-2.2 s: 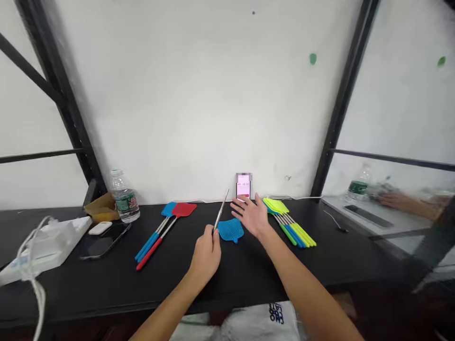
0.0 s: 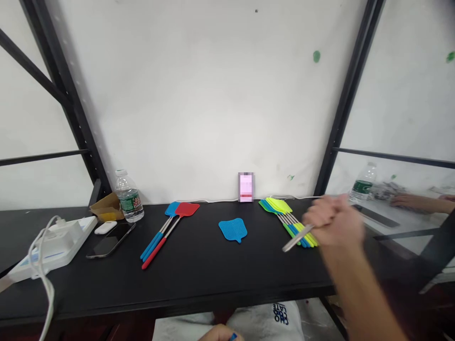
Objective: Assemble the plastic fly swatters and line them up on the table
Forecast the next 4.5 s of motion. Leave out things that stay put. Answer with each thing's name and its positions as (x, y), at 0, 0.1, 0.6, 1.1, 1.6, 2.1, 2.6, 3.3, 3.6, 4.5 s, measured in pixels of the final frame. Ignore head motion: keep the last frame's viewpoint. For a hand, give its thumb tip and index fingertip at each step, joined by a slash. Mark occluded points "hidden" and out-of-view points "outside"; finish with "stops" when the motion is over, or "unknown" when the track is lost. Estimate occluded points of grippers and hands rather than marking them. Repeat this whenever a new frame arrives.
metal swatter rod: (307, 230) (300, 230) (239, 222) (235, 213) (233, 215) (231, 215) (219, 205) (220, 206) (226, 210) (231, 212)
blue swatter grip: (233, 336) (226, 293) (226, 243) (221, 226) (220, 227) (221, 226) (212, 220) (213, 221) (214, 224) (217, 226)
blue swatter head: (232, 229) (232, 229) (232, 229) (232, 229) (232, 229) (232, 229) (230, 228) (237, 209) (252, 194) (251, 196)
left hand: (240, 323)/(228, 335) (240, 302)/(227, 321) (239, 244)/(234, 257) (229, 223)/(221, 234) (227, 225)/(219, 237) (226, 225)/(219, 235) (217, 217)/(213, 226) (218, 218)/(214, 226) (221, 221)/(217, 230) (224, 225)/(220, 233)
right hand: (324, 194)/(319, 220) (341, 190)/(332, 214) (244, 201)/(240, 218) (245, 195)/(242, 203) (244, 200)/(242, 207) (237, 202)/(237, 208) (226, 224)/(241, 215) (242, 204)/(246, 209) (256, 192)/(261, 202) (254, 194)/(260, 201)

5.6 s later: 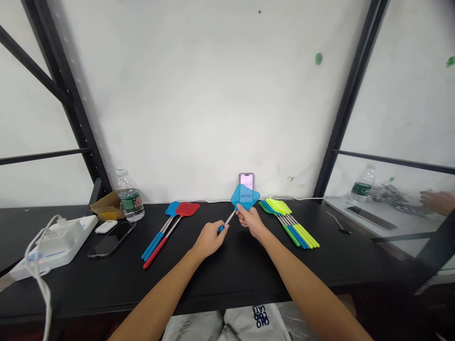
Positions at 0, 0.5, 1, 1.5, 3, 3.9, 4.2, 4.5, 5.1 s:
metal swatter rod: (231, 216) (233, 218) (232, 219) (240, 212) (238, 213) (234, 214) stops
blue swatter head: (245, 197) (249, 199) (249, 200) (273, 193) (265, 194) (258, 197) stops
right hand: (239, 204)/(238, 214) (240, 201)/(237, 212) (234, 206)/(233, 217) (257, 194)/(253, 204) (257, 195)/(256, 205) (247, 200)/(244, 209) stops

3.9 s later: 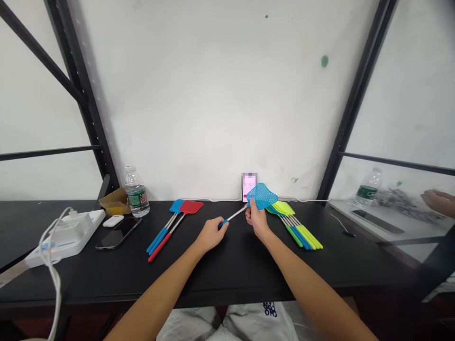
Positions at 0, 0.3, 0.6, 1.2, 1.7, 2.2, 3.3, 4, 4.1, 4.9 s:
metal swatter rod: (237, 212) (238, 211) (239, 211) (237, 212) (224, 200) (195, 206) (237, 213) stops
blue swatter grip: (223, 224) (223, 224) (224, 223) (222, 223) (214, 218) (189, 223) hidden hidden hidden hidden
blue swatter head: (262, 196) (263, 196) (262, 196) (261, 195) (238, 176) (205, 181) (260, 196) (259, 194) (260, 194) (265, 193)
left hand: (228, 223)/(225, 230) (228, 222)/(225, 230) (228, 223)/(225, 230) (229, 222)/(224, 230) (221, 211)/(220, 223) (197, 218)/(191, 228) (234, 219)/(230, 227) (235, 218)/(228, 230) (236, 218)/(229, 229) (236, 221)/(232, 224)
right hand: (251, 198)/(247, 207) (251, 198)/(247, 207) (251, 198)/(248, 208) (249, 199)/(244, 207) (238, 207)/(236, 219) (239, 210)/(241, 222) (242, 202)/(240, 212) (243, 200)/(240, 211) (244, 199)/(241, 210) (250, 197)/(244, 206)

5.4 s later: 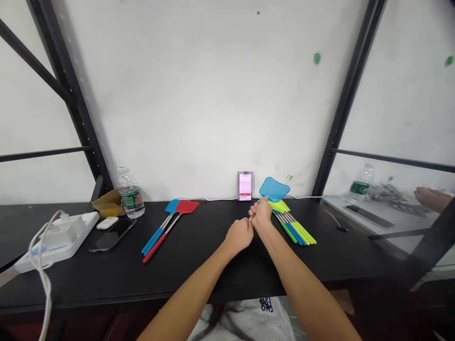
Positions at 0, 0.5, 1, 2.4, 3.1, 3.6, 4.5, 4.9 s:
metal swatter rod: (253, 215) (250, 216) (237, 208) (183, 222) (179, 222) stops
blue swatter head: (274, 189) (274, 191) (256, 189) (192, 205) (189, 205) stops
neon yellow fly swatter: (290, 217) (290, 217) (290, 217) (289, 215) (290, 210) (290, 197) (226, 234) (222, 235)
left hand: (251, 220)/(249, 229) (247, 222)/(244, 226) (229, 218)/(228, 224) (178, 230)/(177, 233) (175, 229)/(171, 231) (177, 227)/(172, 229) (199, 230)/(197, 230) (205, 236)/(206, 223)
right hand: (267, 195)/(262, 203) (266, 195)/(262, 203) (248, 197)/(248, 208) (287, 214)/(290, 211) (289, 208)/(289, 205) (287, 197)/(285, 193) (226, 235)/(225, 230) (223, 240)/(220, 232)

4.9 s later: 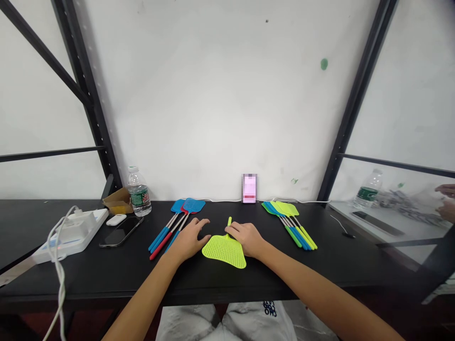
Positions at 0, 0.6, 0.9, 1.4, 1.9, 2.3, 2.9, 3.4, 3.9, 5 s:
neon yellow fly swatter: (227, 235) (245, 216) (241, 218) (235, 222) (228, 225) stops
left hand: (209, 235)/(211, 223) (212, 239)/(213, 228) (215, 241)/(213, 234) (215, 240)/(212, 242) stops
right hand: (227, 240)/(225, 233) (246, 212)/(239, 217) (245, 210)/(243, 222) (238, 216)/(234, 224) (230, 227)/(228, 232) (242, 214)/(241, 225) (258, 205)/(254, 214) (243, 215)/(244, 227) (244, 214)/(245, 226) (246, 213)/(247, 226)

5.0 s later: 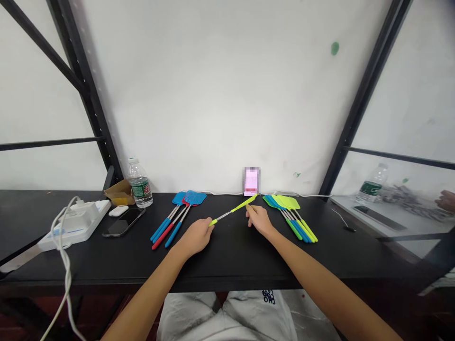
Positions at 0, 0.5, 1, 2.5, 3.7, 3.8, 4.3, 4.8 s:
neon yellow fly swatter: (227, 214) (231, 213) (241, 218) (239, 226) (244, 226) (250, 228) (257, 226) (262, 231)
left hand: (214, 226)/(211, 232) (218, 226)/(214, 233) (232, 234)/(227, 240) (234, 230)/(226, 244) (239, 233)/(238, 242) (244, 238)/(245, 246) (258, 240)/(252, 253) (255, 247)/(250, 261)
right hand: (247, 205)/(248, 218) (238, 210)/(240, 218) (243, 204)/(239, 216) (228, 223)/(240, 234) (258, 206)/(252, 222) (263, 205)/(259, 223) (268, 200)/(263, 219) (272, 200)/(268, 221)

